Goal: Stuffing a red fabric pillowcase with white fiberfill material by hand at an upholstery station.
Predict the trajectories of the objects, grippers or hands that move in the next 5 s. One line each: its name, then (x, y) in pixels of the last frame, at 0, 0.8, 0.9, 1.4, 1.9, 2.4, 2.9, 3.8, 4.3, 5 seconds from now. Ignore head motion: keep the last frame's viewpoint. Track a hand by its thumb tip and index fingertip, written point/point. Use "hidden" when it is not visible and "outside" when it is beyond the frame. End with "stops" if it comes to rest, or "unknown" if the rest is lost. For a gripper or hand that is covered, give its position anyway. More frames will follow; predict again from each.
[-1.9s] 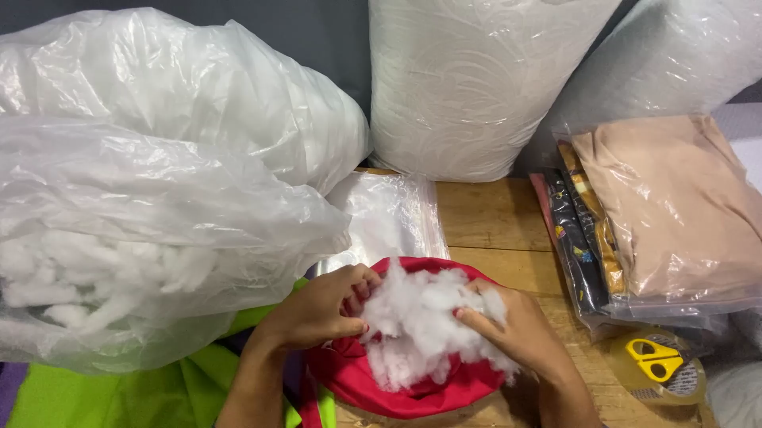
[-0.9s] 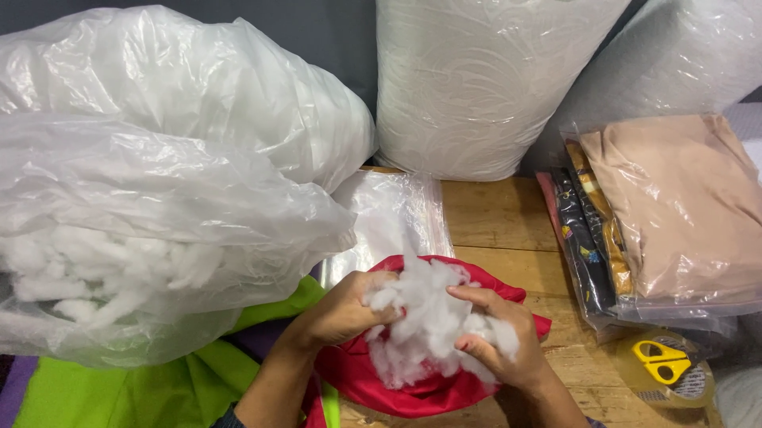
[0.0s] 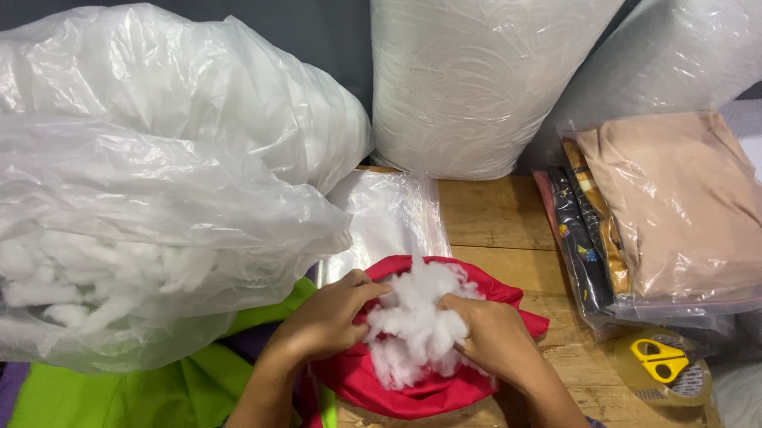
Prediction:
clump of white fiberfill: (417, 320) (418, 319) (416, 317) (424, 323) (419, 322) (419, 319) (422, 317) (422, 322) (421, 323) (444, 328)
left hand: (360, 328)/(389, 292) (385, 317)/(400, 317) (380, 309)/(395, 302) (389, 319)/(405, 311) (376, 328)/(413, 289) (374, 312)/(414, 292) (373, 295)/(396, 288) (380, 317)/(369, 315) (391, 309)/(411, 272) (392, 281)/(406, 276)
right hand: (455, 332)/(436, 316) (438, 340)/(424, 329) (448, 336)/(434, 323) (403, 392)/(396, 358) (427, 332)/(428, 329) (429, 334)/(430, 319) (446, 311)/(451, 297) (432, 332)/(439, 321) (440, 329)/(439, 315) (490, 315)/(482, 304)

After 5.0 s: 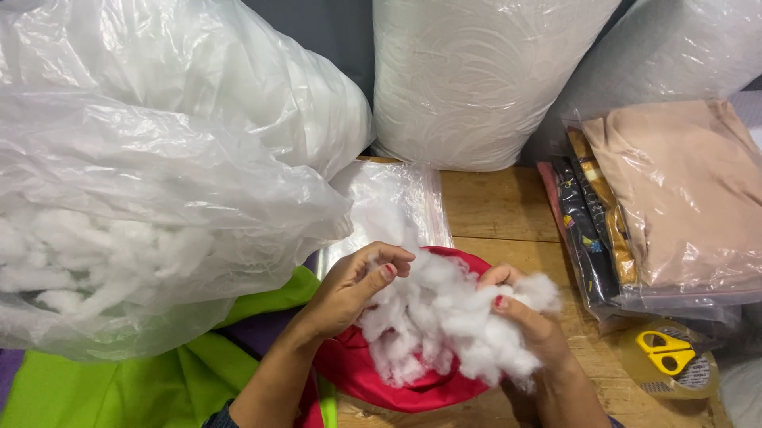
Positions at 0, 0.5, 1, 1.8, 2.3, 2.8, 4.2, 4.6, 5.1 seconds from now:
clump of white fiberfill: (446, 316) (434, 317) (432, 313) (451, 313) (423, 316) (426, 312) (424, 314) (414, 312) (428, 311)
left hand: (393, 268)/(408, 264) (426, 303)/(422, 305) (433, 317)/(430, 299) (390, 276)/(382, 275) (391, 315)/(380, 312) (398, 298)/(422, 267) (405, 290)/(410, 297) (394, 260)/(394, 265) (414, 271)/(407, 278)
right hand: (494, 304)/(486, 292) (448, 303)/(443, 295) (445, 306)/(444, 301) (559, 288)/(551, 275) (446, 310)/(449, 302) (432, 323)/(429, 309) (443, 323)/(442, 290) (434, 321)/(440, 313) (409, 340)/(412, 328)

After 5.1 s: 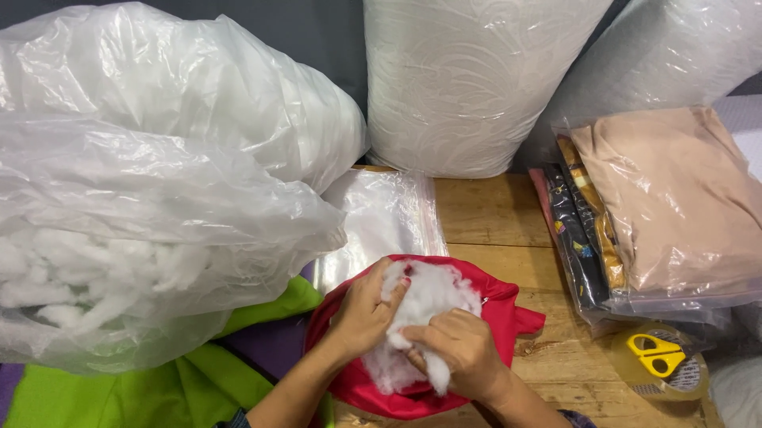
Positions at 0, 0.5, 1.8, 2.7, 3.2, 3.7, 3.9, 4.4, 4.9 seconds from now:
clump of white fiberfill: (420, 317) (433, 319) (411, 317) (415, 315) (428, 323) (454, 319) (442, 318) (430, 323) (438, 322)
left hand: (407, 279)/(400, 285) (378, 260)/(364, 273) (378, 284)/(389, 268) (385, 287)/(393, 268) (424, 330)/(421, 303) (386, 319)/(379, 318) (395, 328)/(390, 323) (412, 341)/(415, 321) (437, 342)/(421, 266)
right hand: (402, 346)/(405, 335) (495, 300)/(495, 295) (432, 342)/(427, 332) (405, 332)/(398, 325) (438, 309)/(435, 305) (544, 289)/(544, 269) (474, 287)/(476, 284) (451, 306)/(450, 307) (476, 291)/(454, 277)

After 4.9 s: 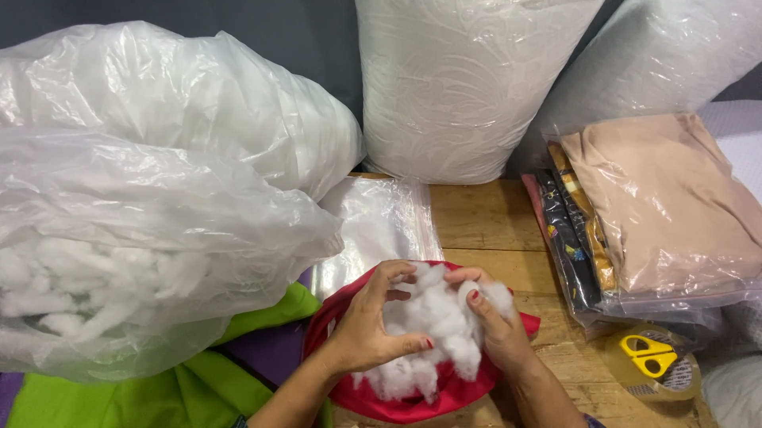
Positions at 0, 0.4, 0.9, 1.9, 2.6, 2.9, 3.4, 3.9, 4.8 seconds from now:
clump of white fiberfill: (433, 326) (427, 326) (416, 327) (410, 325) (420, 320) stops
left hand: (432, 345)/(416, 271) (409, 324)/(417, 298) (405, 328)/(409, 310) (390, 291)/(380, 289) (425, 324)/(420, 296) (418, 316)/(418, 311) (400, 284)/(406, 274) (411, 299)/(417, 303) (431, 343)/(434, 271)
right hand: (470, 294)/(449, 281) (476, 294)/(457, 274) (431, 318)/(428, 281) (424, 348)/(431, 344) (431, 320)/(453, 296) (442, 318)/(436, 304) (496, 321)/(486, 312) (437, 322)/(436, 315) (433, 310)/(434, 299)

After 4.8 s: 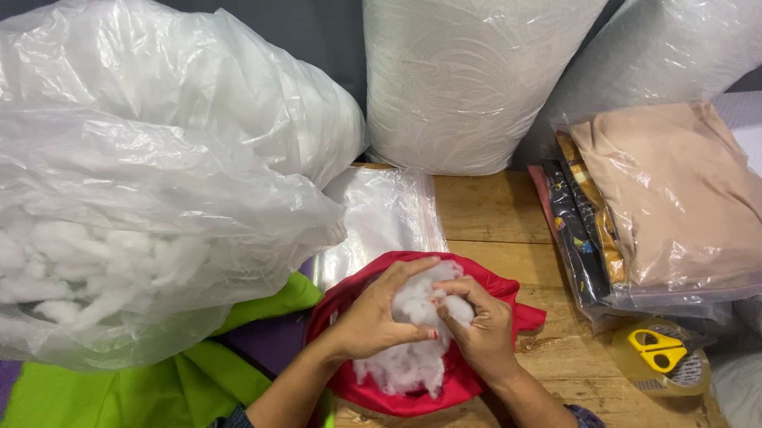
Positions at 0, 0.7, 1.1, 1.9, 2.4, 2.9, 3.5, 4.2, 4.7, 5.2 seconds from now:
left hand: (435, 336)/(439, 261) (434, 317)/(430, 296) (421, 301)/(416, 298) (401, 270)/(390, 266) (398, 273)/(376, 269) (413, 306)/(422, 271) (414, 299)/(404, 288) (411, 314)/(412, 293) (404, 292)/(397, 275) (409, 307)/(405, 282)
right hand: (437, 301)/(438, 290) (437, 304)/(438, 300) (466, 294)/(465, 294) (433, 326)/(409, 299) (516, 286)/(509, 294) (446, 306)/(448, 298) (450, 311)/(448, 306) (434, 311)/(436, 307) (501, 306)/(498, 300) (449, 307)/(444, 301)

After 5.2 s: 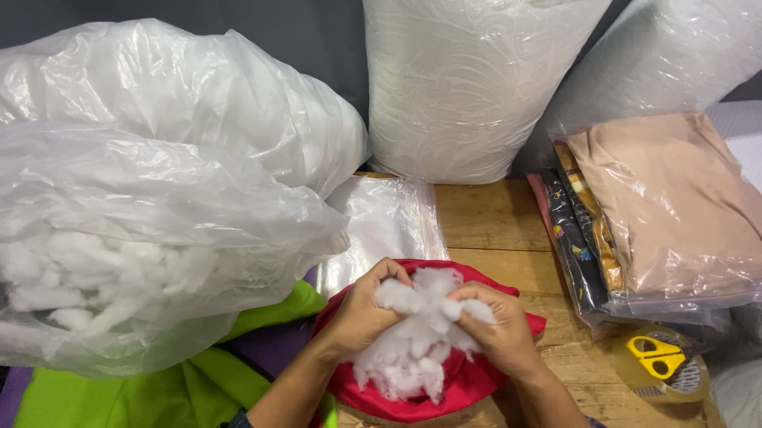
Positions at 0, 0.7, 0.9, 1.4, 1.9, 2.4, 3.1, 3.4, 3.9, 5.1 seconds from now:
left hand: (410, 313)/(406, 289) (415, 303)/(418, 275) (430, 328)/(426, 288) (422, 309)/(440, 285) (422, 317)/(417, 312) (414, 293)/(412, 294) (425, 317)/(424, 311) (416, 302)/(415, 297) (429, 317)/(429, 309) (411, 302)/(397, 303)
right hand: (450, 313)/(445, 308) (424, 326)/(429, 317) (429, 321)/(432, 316) (481, 314)/(482, 303) (433, 331)/(430, 282) (469, 322)/(459, 313) (468, 318)/(452, 311) (456, 324)/(449, 283) (450, 323)/(440, 311) (446, 322)/(438, 316)

